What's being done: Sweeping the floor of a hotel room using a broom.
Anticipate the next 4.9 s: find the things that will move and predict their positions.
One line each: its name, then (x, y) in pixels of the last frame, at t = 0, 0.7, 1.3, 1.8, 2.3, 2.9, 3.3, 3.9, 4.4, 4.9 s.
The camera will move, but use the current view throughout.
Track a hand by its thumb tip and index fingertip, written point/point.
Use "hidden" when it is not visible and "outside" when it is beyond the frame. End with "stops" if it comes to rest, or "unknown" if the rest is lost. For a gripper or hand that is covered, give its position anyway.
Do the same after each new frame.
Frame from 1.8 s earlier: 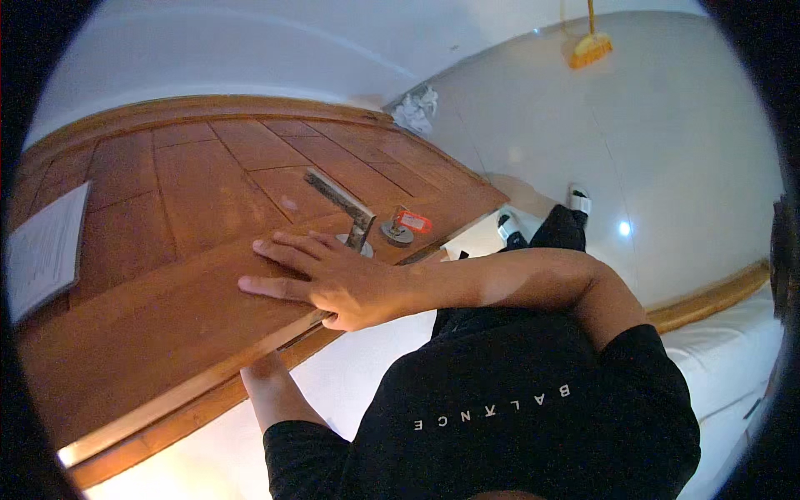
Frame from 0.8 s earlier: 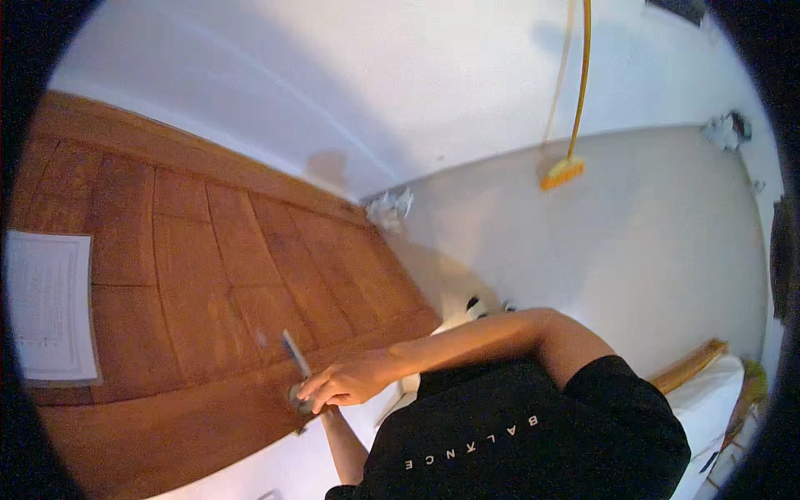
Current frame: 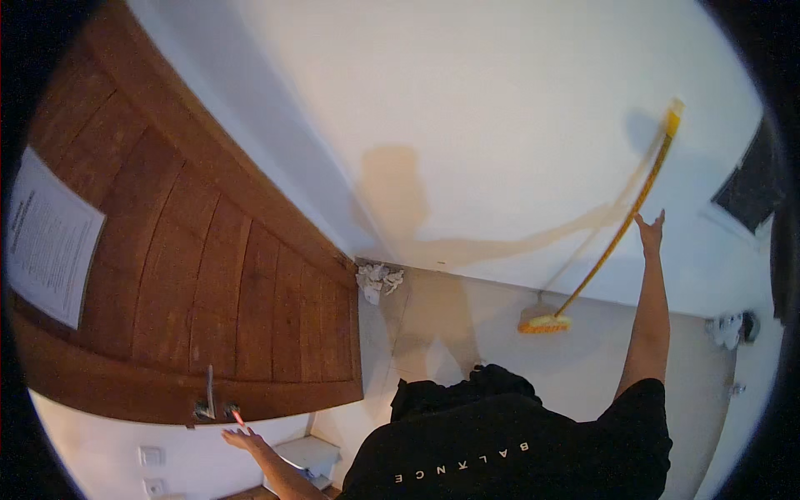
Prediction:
yellow broom: (626, 225) (493, 281) (436, 338) (479, 369) (494, 343) (578, 323) (633, 364) (661, 393) (716, 387) (733, 353)
left hand: (223, 428)/(224, 425) (344, 330)/(301, 273) (411, 410)/(401, 410) (394, 399)/(391, 401) (429, 498)/(420, 485) (646, 383)/(631, 388) (668, 409)/(658, 408) unknown
right hand: (636, 212)/(663, 208) (490, 283)/(492, 281) (425, 346)/(417, 338) (466, 378)/(464, 373) (460, 371)/(458, 367) (547, 354)/(545, 349) (608, 387)/(606, 383) (635, 422)/(634, 416) (706, 393)/(706, 390) (718, 364)/(718, 362)

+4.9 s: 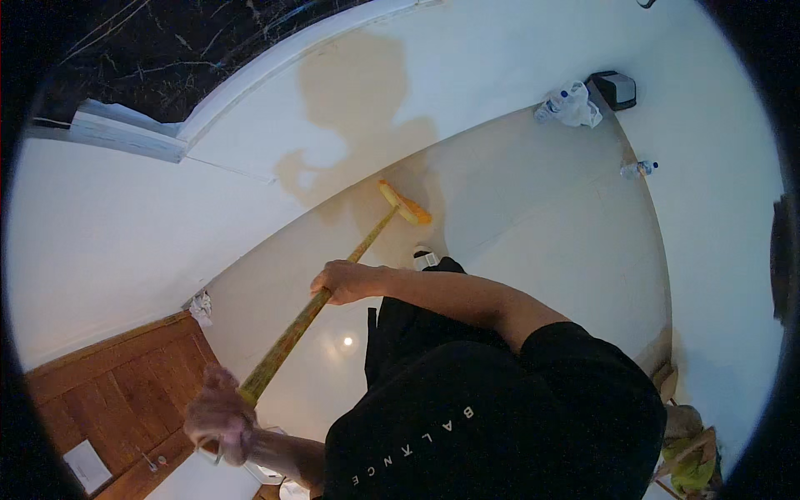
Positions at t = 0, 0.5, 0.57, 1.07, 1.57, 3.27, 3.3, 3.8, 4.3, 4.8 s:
yellow broom: (338, 278) (390, 289) (364, 292) (478, 209) (508, 164) (526, 180) (519, 175) (541, 196) (400, 285) (512, 296)
left hand: (231, 434)/(239, 440) (292, 402)/(293, 400) (271, 423)/(275, 425) (404, 356)/(399, 361) (445, 227)/(449, 232) (623, 291)/(622, 270) (635, 313)/(635, 284) (534, 263)/(523, 269) (447, 425)/(447, 425) (456, 432)/(454, 435)
right hand: (325, 300)/(326, 296) (388, 304)/(391, 298) (363, 309)/(364, 302) (454, 239)/(455, 233) (476, 201)/(477, 196) (493, 232)/(489, 226) (483, 235)/(480, 228) (510, 227)/(512, 222) (389, 312)/(386, 306) (490, 303)/(488, 295)

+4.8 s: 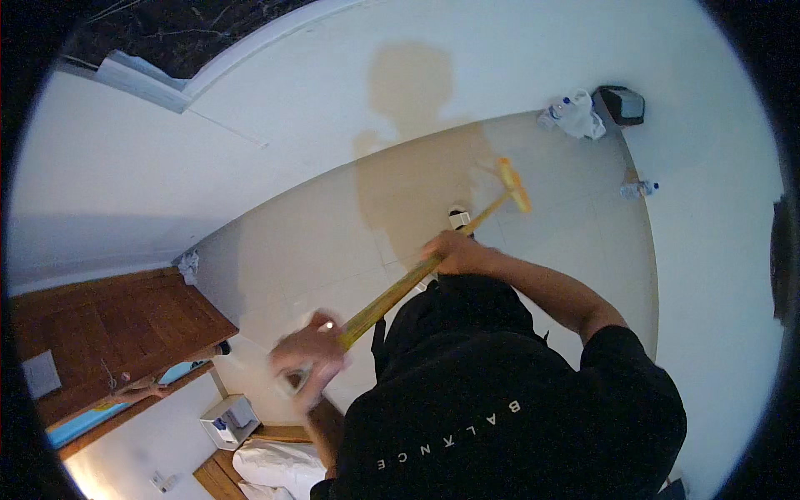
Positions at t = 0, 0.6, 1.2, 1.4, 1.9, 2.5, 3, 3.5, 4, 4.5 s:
yellow broom: (444, 252) (397, 286) (585, 307) (558, 320) (533, 319) (314, 307) (384, 208) (214, 225) (218, 216) (150, 271)
left hand: (335, 361)/(336, 367) outside (591, 407)/(576, 412) (626, 486)/(615, 484) (450, 495)/(448, 492) (301, 440)/(291, 445) (308, 282)/(309, 277) (149, 285)/(151, 298) (134, 267)/(135, 278) (110, 335)/(115, 341)
right hand: (436, 271)/(436, 264) (364, 313)/(362, 309) (535, 315)/(532, 308) (482, 337)/(480, 331) (494, 330)/(495, 324) (304, 328)/(308, 323) (389, 225)/(393, 220) (218, 259)/(218, 255) (244, 236)/(246, 232) (167, 296)/(169, 293)

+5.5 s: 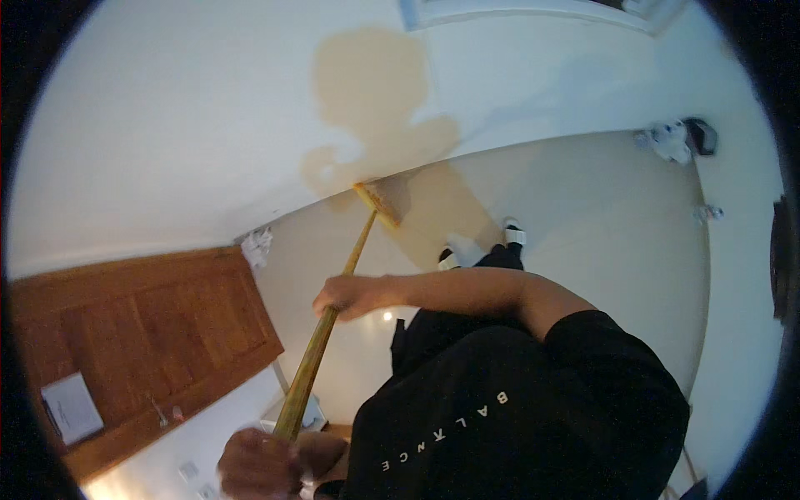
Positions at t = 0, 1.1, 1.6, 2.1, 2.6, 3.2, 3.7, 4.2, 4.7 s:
yellow broom: (340, 290) (570, 361) (603, 371) (593, 399) (598, 396) (597, 424) (577, 394) (553, 360) (402, 325)
left hand: outside/(320, 496) (515, 482)/(514, 480) (594, 419)/(594, 413) outside (622, 497)/(611, 480) (597, 473)/(592, 467) outside (501, 471)/(515, 466) outside
right hand: (341, 323)/(336, 312) (510, 330)/(513, 329) (561, 344)/(568, 336) (535, 364)/(538, 360) (551, 355)/(556, 353) (556, 399)/(561, 391) (510, 362)/(516, 361) (521, 349)/(529, 346) (388, 313)/(388, 313)

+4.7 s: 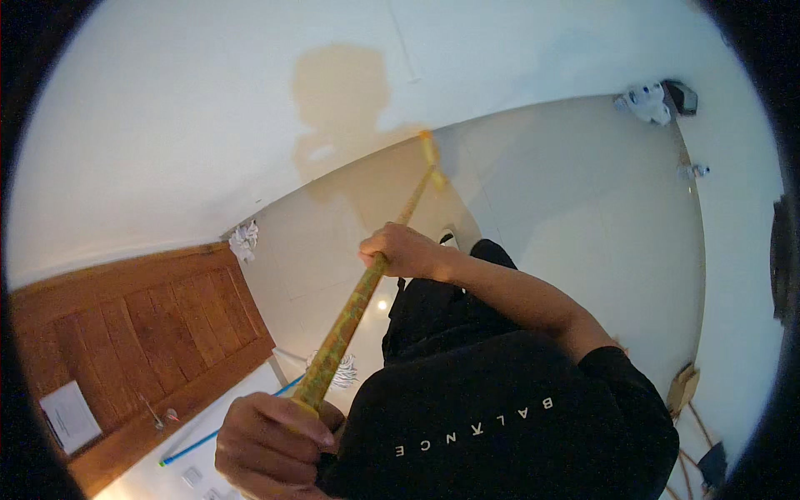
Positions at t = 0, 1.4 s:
yellow broom: (389, 246) (177, 354)
left hand: outside (152, 442)/(141, 430)
right hand: (379, 262)/(378, 261) (195, 362)/(188, 358)

